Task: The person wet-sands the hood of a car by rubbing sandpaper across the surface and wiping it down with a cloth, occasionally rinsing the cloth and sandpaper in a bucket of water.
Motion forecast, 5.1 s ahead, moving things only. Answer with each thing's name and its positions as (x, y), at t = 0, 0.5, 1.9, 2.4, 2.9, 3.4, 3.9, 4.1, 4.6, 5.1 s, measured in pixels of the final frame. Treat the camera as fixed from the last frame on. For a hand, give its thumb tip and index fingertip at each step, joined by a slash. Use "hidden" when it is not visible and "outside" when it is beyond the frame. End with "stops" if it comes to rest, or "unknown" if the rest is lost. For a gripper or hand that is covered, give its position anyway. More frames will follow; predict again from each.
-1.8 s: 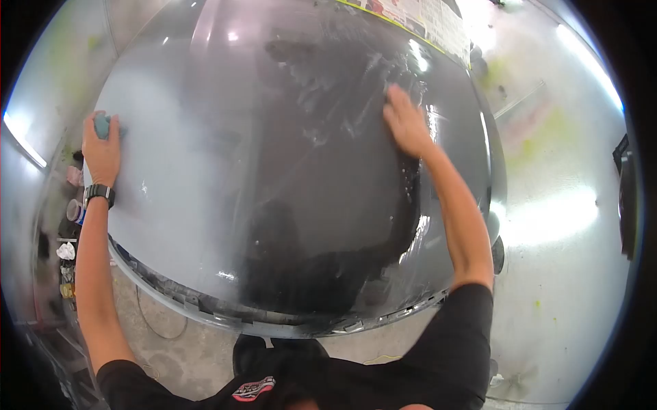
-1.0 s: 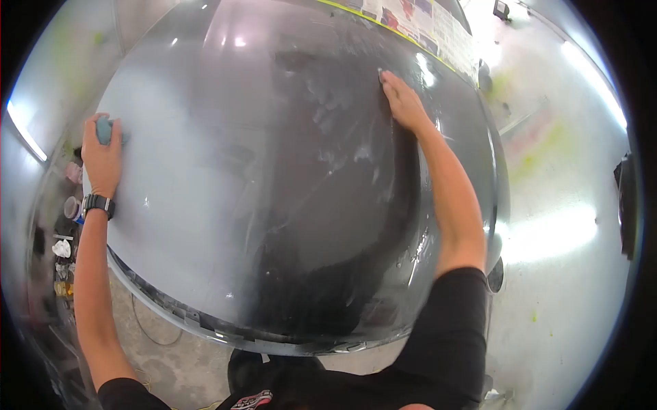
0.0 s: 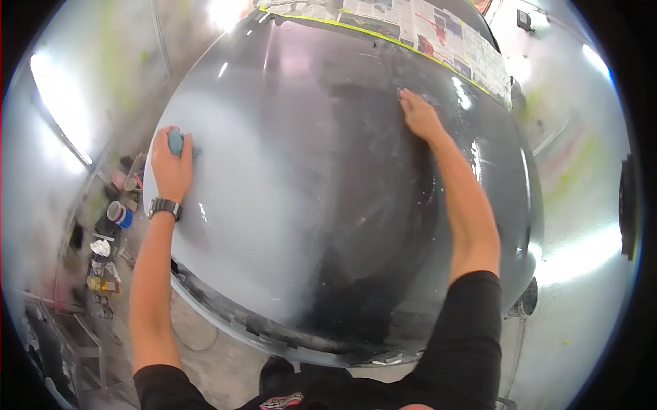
gray sandpaper: (403, 94) (389, 92) (351, 88) (370, 89) (350, 94) (405, 103) (401, 99) (376, 173) (403, 168) (430, 161)
right hand: (404, 106)/(402, 94) (386, 102)/(384, 88) (349, 104)/(348, 88) (362, 106)/(367, 89) (344, 112)/(344, 94) (393, 117)/(400, 100) (390, 111)/(391, 98) (373, 190)/(368, 164) (406, 187)/(399, 167) (434, 175)/(429, 159)

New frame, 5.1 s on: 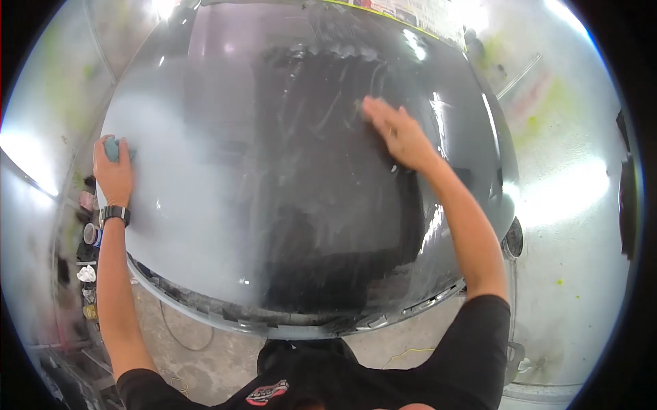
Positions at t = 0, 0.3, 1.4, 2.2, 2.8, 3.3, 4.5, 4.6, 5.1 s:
gray sandpaper: (369, 108) (374, 80) (411, 114) (385, 78) (360, 63) (358, 64) (327, 153) (335, 94) (309, 84)
right hand: (375, 121)/(368, 106) (372, 90)/(371, 77) (413, 131)/(408, 114) (385, 91)/(380, 75) (355, 75)/(357, 59) (353, 81)/(356, 63) (332, 178)/(316, 149) (341, 115)/(333, 94) (317, 98)/(307, 84)

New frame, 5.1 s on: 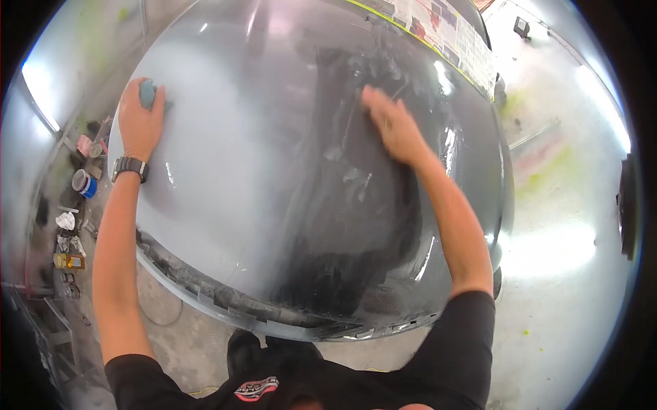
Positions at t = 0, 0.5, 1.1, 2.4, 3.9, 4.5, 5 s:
blue cloth: (148, 93) (148, 94) (147, 93) (151, 92) (147, 94) (262, 269) (428, 314)
gray sandpaper: (370, 97) (363, 81) (338, 55) (333, 255) (426, 175) (388, 320) (422, 379)
left hand: (160, 87)/(148, 81) (161, 88)/(148, 81) (158, 87)/(146, 80) (162, 87)/(148, 79) (165, 90)/(151, 82) (290, 261)/(274, 249) (421, 313)/(439, 312)
right hand: (374, 113)/(366, 96) (364, 97)/(357, 81) (334, 68)/(334, 55) (327, 283)/(317, 242) (413, 199)/(426, 171) (356, 338)/(389, 319) (425, 378)/(423, 370)

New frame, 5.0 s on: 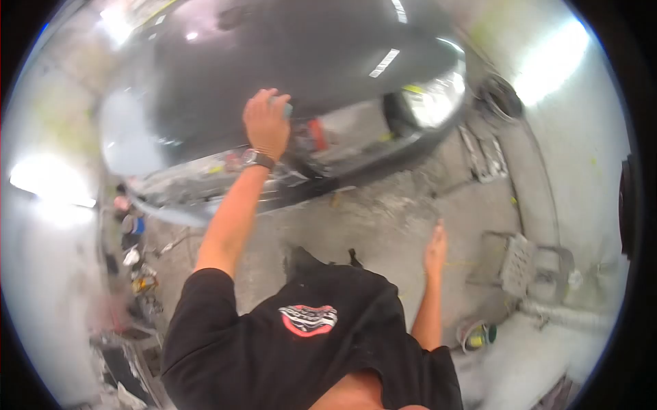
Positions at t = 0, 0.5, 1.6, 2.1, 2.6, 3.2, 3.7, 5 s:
blue cloth: (281, 106) (408, 97) (520, 109) (486, 105) (497, 96) (514, 83) outside (203, 15)
gray sandpaper: (439, 231) (450, 251) (520, 115) hidden hidden (519, 98) (448, 18) (406, 12)
left hand: (281, 112)/(285, 96) (407, 100)/(415, 90) (522, 118)/(524, 106) (488, 108)/(481, 102) (471, 123)/(467, 124) (510, 69)/(516, 81) outside (215, 12)/(204, 12)
right hand: (437, 226)/(438, 219) (468, 250)/(456, 249) (524, 113)/(515, 112) (492, 115)/(488, 116) (479, 128)/(476, 132) (525, 97)/(518, 93) (465, 17)/(454, 17) (411, 20)/(407, 10)

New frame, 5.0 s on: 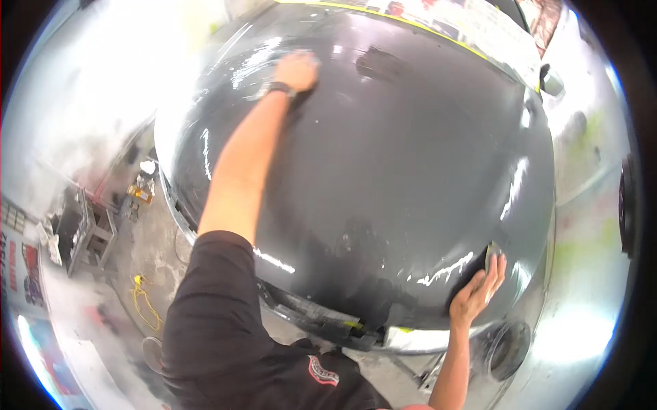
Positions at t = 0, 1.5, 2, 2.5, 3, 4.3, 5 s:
blue cloth: (304, 57) (391, 271) (180, 163) (328, 271) (449, 142) (364, 253) (263, 68)
gray sandpaper: (492, 256) (506, 293) (460, 361) (434, 389) outside (443, 390) (514, 289)
left hand: (316, 64)/(310, 53) (415, 306)/(433, 285) (192, 175)/(184, 157) (350, 302)/(360, 280) (462, 165)/(462, 136) (376, 276)/(386, 244) (286, 70)/(275, 58)
right hand: (485, 272)/(496, 254) (509, 307)/(511, 291) outside (440, 386)/(436, 387) outside (450, 390)/(448, 386) (504, 302)/(517, 288)

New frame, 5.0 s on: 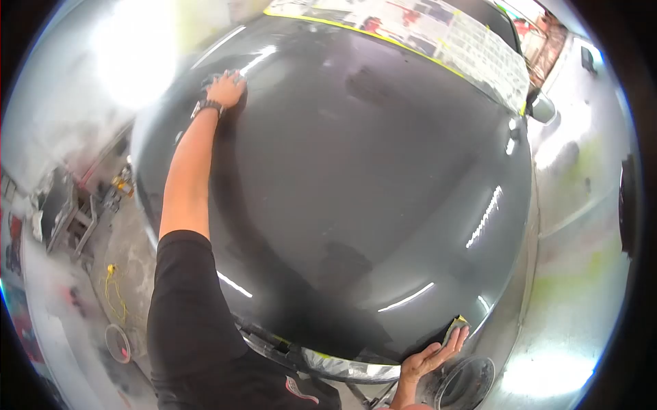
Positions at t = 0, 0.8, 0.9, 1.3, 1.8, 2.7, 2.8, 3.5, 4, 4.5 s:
blue cloth: (224, 80) (506, 182) (517, 209) (484, 324) (462, 397) (483, 375) (498, 367) (308, 202) (159, 135) (147, 123)
gray sandpaper: (456, 330) (454, 340) (458, 346) (460, 397) (474, 405) hidden hidden (499, 357) (171, 223) (233, 99)
left hand: (244, 82)/(238, 71) (506, 195)/(513, 183) (512, 223)/(522, 213) (462, 346)/(478, 341) (454, 399)/(463, 398) (482, 375)/(490, 370) (500, 365)/(510, 356) (336, 246)/(337, 216) (169, 149)/(170, 133) (149, 127)/(149, 120)
right hand: (440, 344)/(460, 329) (441, 353)/(460, 336) (445, 360)/(466, 345) (461, 403)/(464, 391) (468, 409)/(474, 405) (438, 375)/(441, 370) (415, 378)/(419, 372) (489, 368)/(501, 349) (172, 250)/(162, 224) (226, 108)/(238, 92)

